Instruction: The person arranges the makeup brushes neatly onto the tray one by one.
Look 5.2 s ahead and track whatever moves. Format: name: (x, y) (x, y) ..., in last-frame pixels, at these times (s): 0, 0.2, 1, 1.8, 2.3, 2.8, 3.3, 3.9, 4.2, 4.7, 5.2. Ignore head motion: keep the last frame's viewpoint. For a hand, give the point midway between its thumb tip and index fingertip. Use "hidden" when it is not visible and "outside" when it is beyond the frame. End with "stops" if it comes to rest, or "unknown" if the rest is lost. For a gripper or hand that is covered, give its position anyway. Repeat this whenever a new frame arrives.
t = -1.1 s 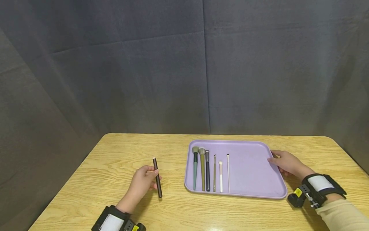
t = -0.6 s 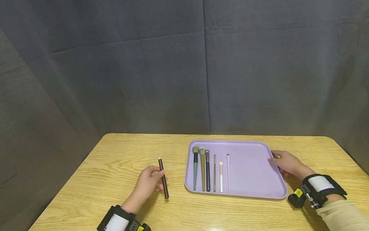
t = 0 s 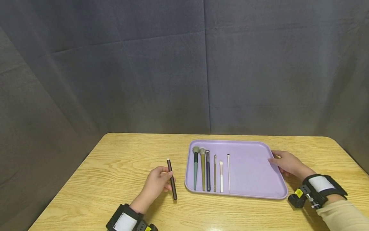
dark brown makeup brush with small pale tip: (172, 180) (175, 180) (186, 180) (194, 179) (200, 176) (205, 174) (210, 173) (213, 173) (214, 173) (219, 172) (223, 172)
left hand: (173, 169) (176, 169) (186, 169) (194, 169) (200, 167) (205, 165) (209, 165) (213, 164) (214, 164) (218, 164) (221, 163)

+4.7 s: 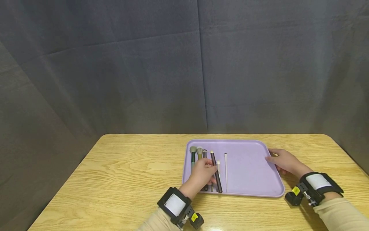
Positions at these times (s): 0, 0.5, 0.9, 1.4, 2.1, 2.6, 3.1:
dark brown makeup brush with small pale tip: (216, 172) (221, 171) (222, 171) (225, 171) (230, 171) (233, 173) (235, 174)
left hand: (216, 164) (219, 163) (221, 163) (224, 163) (228, 163) (231, 166) (232, 168)

